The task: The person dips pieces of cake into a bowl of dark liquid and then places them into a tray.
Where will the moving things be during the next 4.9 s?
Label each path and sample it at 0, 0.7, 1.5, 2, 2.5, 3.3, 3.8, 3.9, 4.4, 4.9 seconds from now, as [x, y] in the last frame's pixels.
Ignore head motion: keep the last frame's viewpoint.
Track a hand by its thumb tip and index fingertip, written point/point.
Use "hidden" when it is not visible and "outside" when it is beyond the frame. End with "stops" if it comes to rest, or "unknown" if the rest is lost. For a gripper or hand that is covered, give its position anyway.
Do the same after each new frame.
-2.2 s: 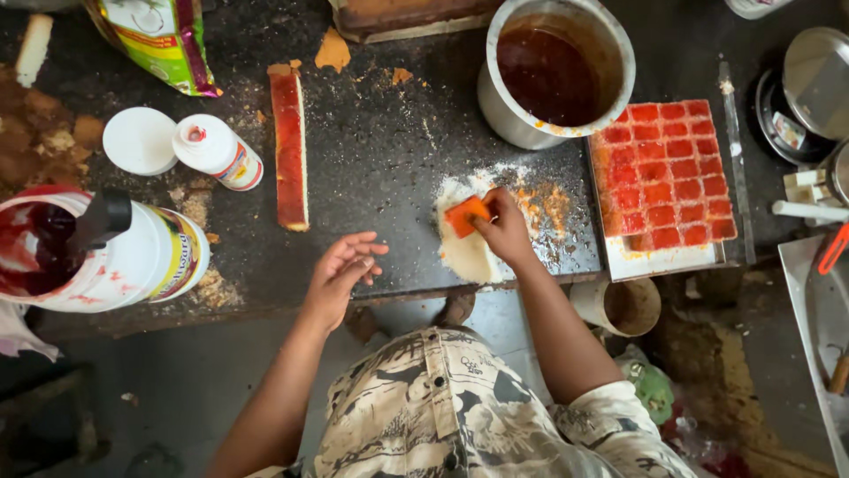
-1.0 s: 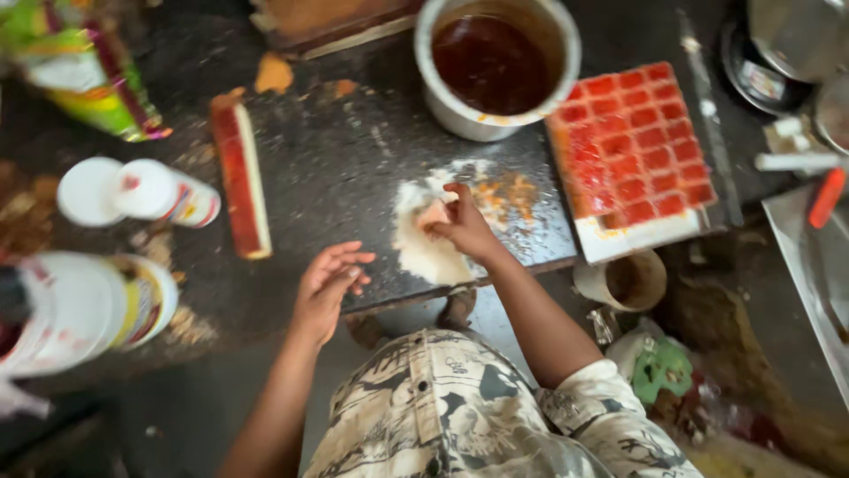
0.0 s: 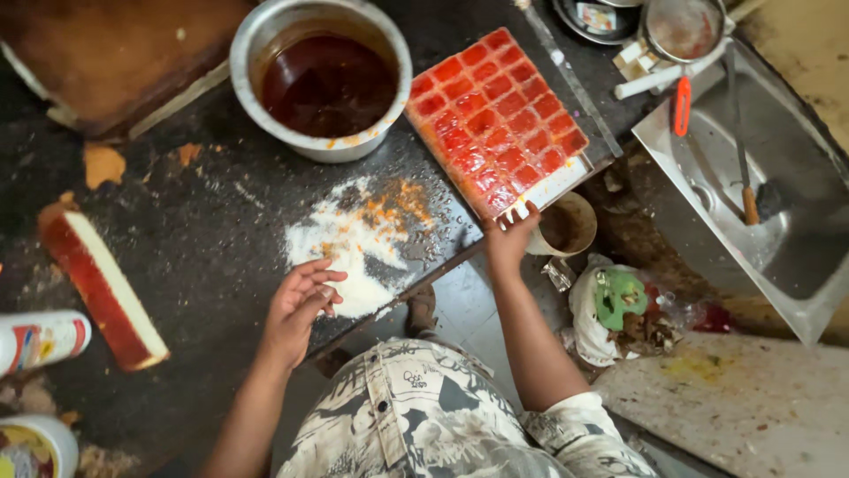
jam-topped cake piece: [499, 199] [466, 218] stops
jam-topped cake piece: [137, 344] [165, 313] [346, 82] [344, 81] [335, 75] [344, 108] [351, 30] [355, 44] [345, 93] [417, 250]
left hand: [326, 292]/[329, 264] [185, 320]/[103, 326] [310, 288]/[270, 264] [309, 281]/[268, 262] [303, 284]/[265, 266] [301, 297]/[259, 277] [283, 309]/[241, 289] [278, 311]/[237, 290] [255, 331]/[211, 305] [241, 337]/[206, 303]
right hand: [485, 212]/[522, 198] [299, 270]/[295, 227] [350, 88]/[347, 54] [351, 90]/[337, 42] [363, 88]/[329, 58] [348, 116]/[319, 62] [355, 42]/[348, 15] [358, 35]/[350, 24] [345, 91]/[350, 62] [415, 249]/[438, 240]

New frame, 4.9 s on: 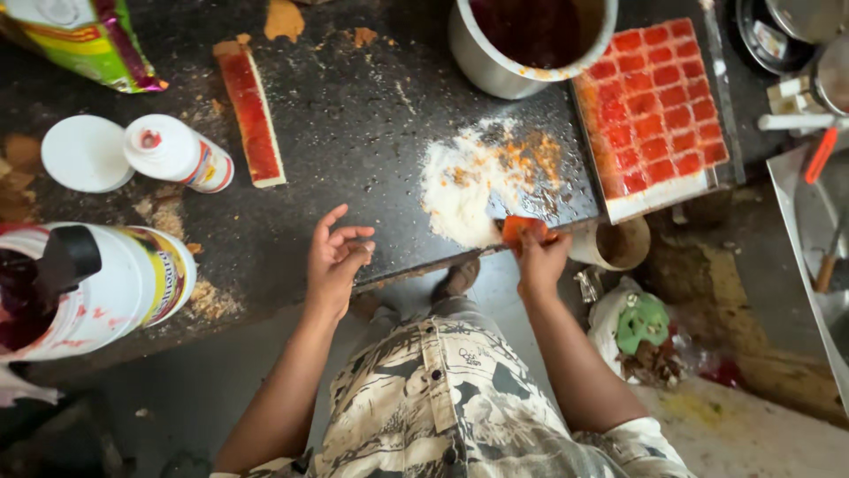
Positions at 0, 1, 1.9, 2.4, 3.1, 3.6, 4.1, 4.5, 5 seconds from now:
jam-topped cake piece: [523, 231] [477, 177] [497, 177] [578, 195] [685, 199] [703, 191] [738, 197] stops
jam-topped cake piece: [264, 165] [264, 165] [264, 165] [264, 165] [264, 165] [264, 165] [264, 165] [290, 163] [543, 29]
left hand: [369, 248]/[346, 207] [379, 246]/[358, 205] [405, 240]/[377, 204] [424, 223]/[407, 186] [571, 212]/[556, 172] [571, 208]/[557, 167] [343, 181]/[282, 174] [304, 177]/[240, 159] [422, 201]/[392, 155]
right hand: [523, 229]/[545, 228] [484, 179]/[494, 167] [487, 184]/[497, 166] [559, 217]/[582, 177] [664, 222]/[701, 194] [664, 204]/[718, 193] [566, 190]/[598, 162] [440, 200]/[456, 152] [515, 47]/[549, 1]

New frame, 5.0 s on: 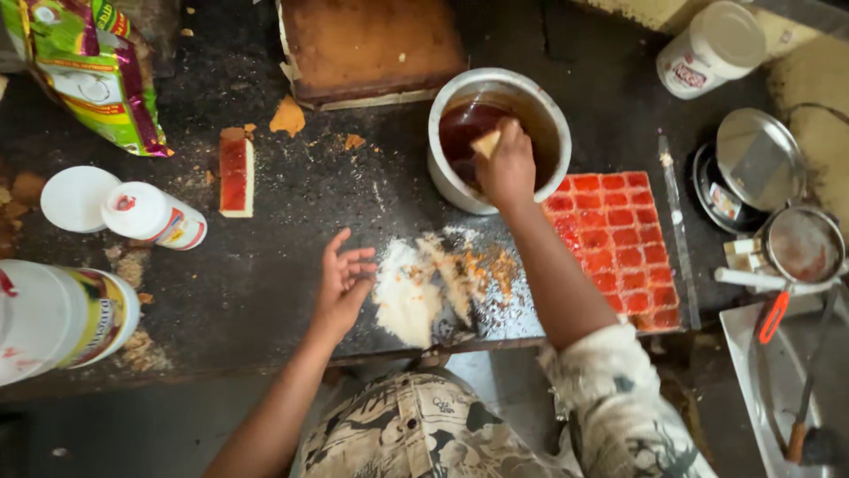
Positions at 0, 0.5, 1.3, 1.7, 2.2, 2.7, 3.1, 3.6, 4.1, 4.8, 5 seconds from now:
jam-topped cake piece: [487, 143] [486, 148] [495, 159] [501, 165] [516, 147] [534, 125] [522, 123] [533, 185] [438, 295] [413, 278] [416, 279]
left hand: [369, 278]/[347, 232] [379, 297]/[350, 258] [377, 298]/[353, 255] [375, 299]/[346, 257] [370, 302]/[342, 260] [363, 302]/[336, 260] [364, 308]/[331, 267] [348, 316]/[326, 269] [332, 324]/[328, 276] [342, 314]/[344, 268] [328, 314]/[324, 270]
right hand: [475, 152]/[502, 120] [495, 159]/[483, 118] [498, 167]/[507, 125] [500, 159]/[508, 119] [500, 178]/[503, 130] [529, 133]/[534, 106] [527, 119]/[519, 109] [544, 189]/[562, 176] [438, 299]/[470, 290] [400, 285]/[430, 265] [419, 282]/[442, 261]

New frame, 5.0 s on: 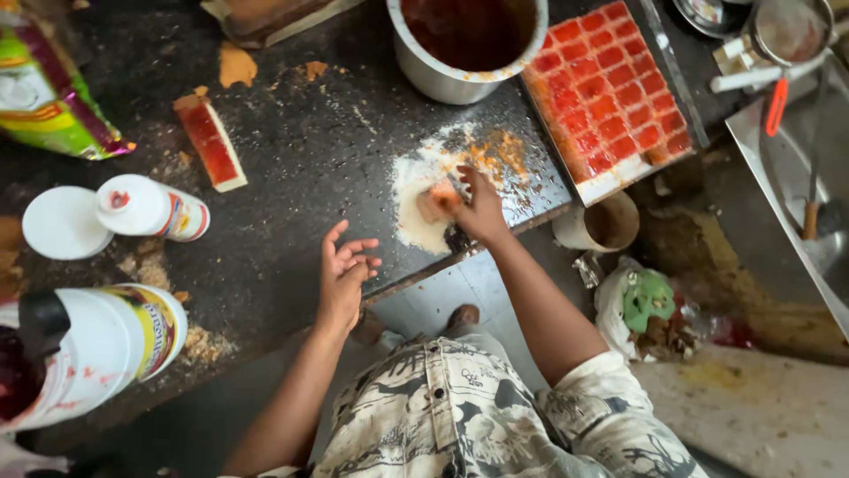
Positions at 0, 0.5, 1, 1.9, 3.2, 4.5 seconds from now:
jam-topped cake piece: [439, 202] [417, 218] [472, 280] [592, 326] [556, 146] [610, 152]
jam-topped cake piece: [223, 167] [223, 167] [223, 167] [223, 167] [223, 167] [434, 8]
left hand: [367, 263]/[346, 223] [366, 269]/[338, 232] [402, 287]/[378, 249] [564, 291]/[571, 263] [410, 212]/[379, 189] [370, 184]/[324, 153]
right hand: [440, 205]/[456, 177] [408, 229]/[421, 176] [452, 276]/[455, 249] [580, 331]/[597, 323] [509, 171]/[535, 142] [432, 44]/outside

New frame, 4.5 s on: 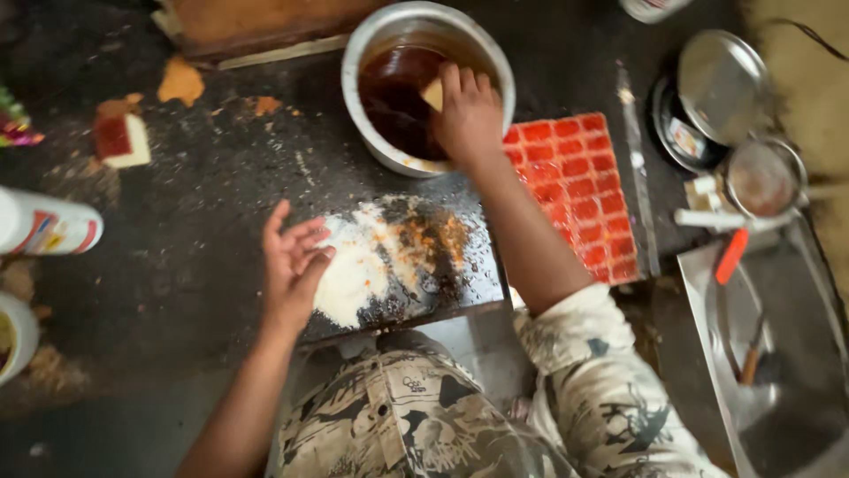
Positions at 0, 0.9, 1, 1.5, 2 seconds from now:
jam-topped cake piece: [436, 94] [434, 110] [434, 112] [447, 119] [438, 104]
left hand: [328, 251]/[283, 205] [314, 273]/[266, 243] [311, 276]/[262, 245] [298, 275]/[265, 247] [295, 274]/[266, 248]
right hand: [435, 112]/[445, 69] [435, 127]/[426, 78] [440, 127]/[435, 75] [443, 118]/[443, 64] [445, 106]/[458, 57]

